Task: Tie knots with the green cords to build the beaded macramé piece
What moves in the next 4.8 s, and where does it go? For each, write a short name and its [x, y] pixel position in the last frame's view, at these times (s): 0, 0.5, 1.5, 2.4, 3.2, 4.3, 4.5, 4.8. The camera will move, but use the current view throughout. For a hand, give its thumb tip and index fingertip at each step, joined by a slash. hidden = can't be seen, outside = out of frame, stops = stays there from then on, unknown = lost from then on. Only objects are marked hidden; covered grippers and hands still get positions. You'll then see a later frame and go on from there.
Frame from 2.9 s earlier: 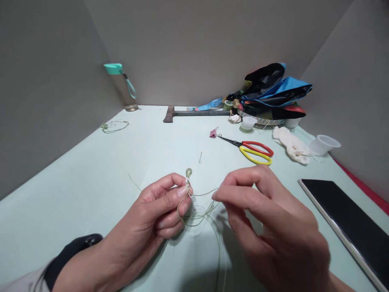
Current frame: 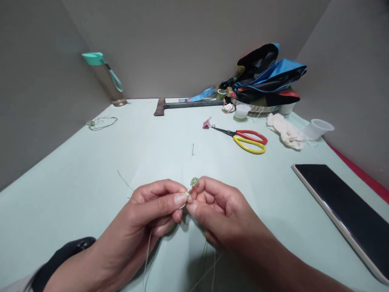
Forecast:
green beaded macramé piece with cords: [188, 195] [195, 202] [197, 204] [197, 203] [198, 203] [199, 202] [200, 201] [204, 203]
left hand: [204, 201]/[188, 204] [204, 197]/[193, 217] [191, 201]/[194, 221] [194, 197]/[196, 216] [194, 195]/[192, 217] [208, 197]/[187, 209] [205, 193]/[189, 205] [207, 196]/[194, 205]
right hand: [178, 210]/[191, 205] [186, 191]/[191, 203] [189, 186]/[191, 185] [182, 202]/[200, 205] [188, 200]/[199, 204] [189, 203]/[200, 205] [190, 200]/[202, 204] [192, 201]/[202, 202]

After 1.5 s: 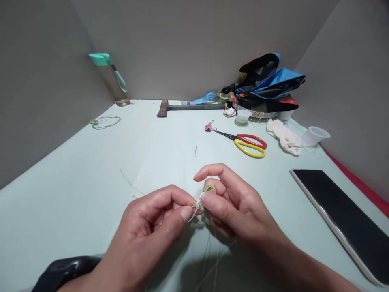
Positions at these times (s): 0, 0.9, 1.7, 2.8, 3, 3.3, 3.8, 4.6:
green beaded macramé piece with cords: [199, 204] [199, 204] [200, 203] [202, 202] [203, 201] [206, 203] [209, 203] [205, 205]
left hand: [192, 201]/[195, 221] [196, 198]/[197, 216] [197, 195]/[193, 217] [210, 198]/[190, 209] [208, 193]/[191, 205] [210, 197]/[196, 205] [208, 196]/[197, 205] [199, 200]/[201, 216]
right hand: [192, 186]/[193, 186] [186, 201]/[201, 205] [191, 200]/[200, 205] [192, 203]/[202, 205] [193, 200]/[204, 204] [195, 201]/[204, 203] [199, 198]/[207, 207] [196, 201]/[206, 206]

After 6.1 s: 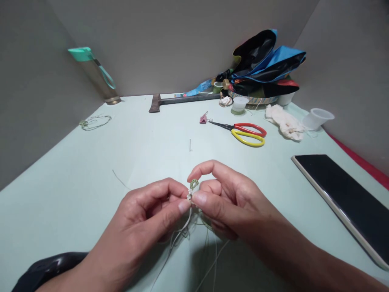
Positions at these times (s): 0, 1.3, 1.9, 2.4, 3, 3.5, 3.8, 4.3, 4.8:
green beaded macramé piece with cords: [190, 196] [190, 201] [193, 202] [192, 201] [192, 206] [192, 202] [184, 193] [185, 199] [188, 196]
left hand: [199, 196]/[191, 214] [204, 199]/[203, 215] [199, 201]/[200, 224] [200, 201]/[199, 216] [208, 211]/[177, 234] [203, 193]/[198, 218] [200, 185]/[188, 208] [205, 194]/[184, 213] [203, 196]/[192, 211]
right hand: [176, 196]/[190, 187] [177, 197]/[196, 200] [177, 196]/[198, 199] [176, 192]/[196, 200] [179, 195]/[198, 204] [175, 192]/[194, 196] [175, 195]/[191, 187] [167, 211]/[192, 209] [175, 207]/[188, 192]

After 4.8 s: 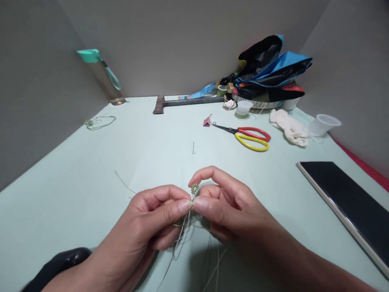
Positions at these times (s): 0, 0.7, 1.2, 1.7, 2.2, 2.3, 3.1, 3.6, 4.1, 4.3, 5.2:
green beaded macramé piece with cords: [192, 200] [196, 204] [197, 204] [197, 203] [197, 204] [197, 205] [195, 207] [197, 203] [193, 198] [196, 200] [190, 221]
left hand: [207, 200]/[196, 215] [208, 200]/[196, 218] [209, 203]/[191, 222] [208, 202]/[198, 216] [198, 195]/[195, 215] [198, 195]/[193, 217] [199, 206]/[196, 228] [202, 200]/[195, 217] [196, 200]/[192, 219] [194, 202]/[195, 218] [163, 225]/[188, 212]
right hand: [179, 211]/[192, 196] [180, 197]/[199, 199] [185, 199]/[202, 200] [183, 194]/[200, 200] [183, 194]/[201, 202] [182, 195]/[200, 203] [182, 195]/[199, 206] [182, 191]/[198, 199] [185, 193]/[195, 199] [181, 203]/[195, 202] [190, 222]/[192, 219]

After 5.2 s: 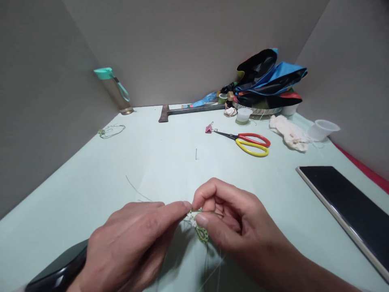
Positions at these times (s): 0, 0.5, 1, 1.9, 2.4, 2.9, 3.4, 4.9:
green beaded macramé piece with cords: [193, 220] [194, 231] [199, 232] [192, 203] [198, 210] [197, 204] [188, 193] [192, 204]
left hand: [169, 224]/[191, 212] [157, 240]/[190, 215] [169, 246]/[183, 239] [194, 205]/[191, 219] [202, 209]/[195, 226] [211, 202]/[196, 220] [200, 193]/[184, 201] [207, 200]/[190, 211]
right hand: [193, 220]/[195, 218] [194, 236]/[194, 230] [190, 237]/[178, 237] [192, 207]/[199, 213] [186, 205]/[201, 209] [186, 202]/[202, 200] [199, 205]/[200, 214] [199, 210]/[201, 221]

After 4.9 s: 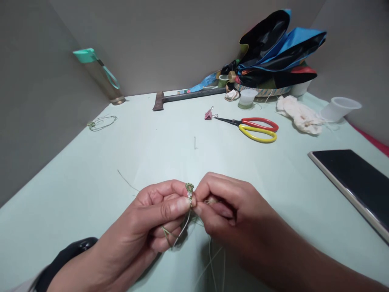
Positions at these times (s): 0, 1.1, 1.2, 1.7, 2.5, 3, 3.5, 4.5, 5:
green beaded macramé piece with cords: [191, 199] [186, 188] [187, 190] [190, 200] [186, 193] [200, 195] [200, 196] [201, 204] [200, 203]
left hand: [207, 195]/[188, 207] [201, 191]/[183, 193] [203, 191]/[186, 196] [210, 199]/[190, 210] [207, 200]/[183, 207] [204, 199]/[197, 209] [214, 219]/[196, 215] [212, 213]/[181, 239] [208, 209]/[198, 228]
right hand: [199, 205]/[202, 218] [182, 228]/[193, 216] [180, 220]/[198, 218] [193, 225]/[202, 226] [185, 190]/[194, 192] [180, 190]/[205, 190] [180, 195]/[203, 193] [196, 196]/[208, 201] [192, 200]/[208, 202]

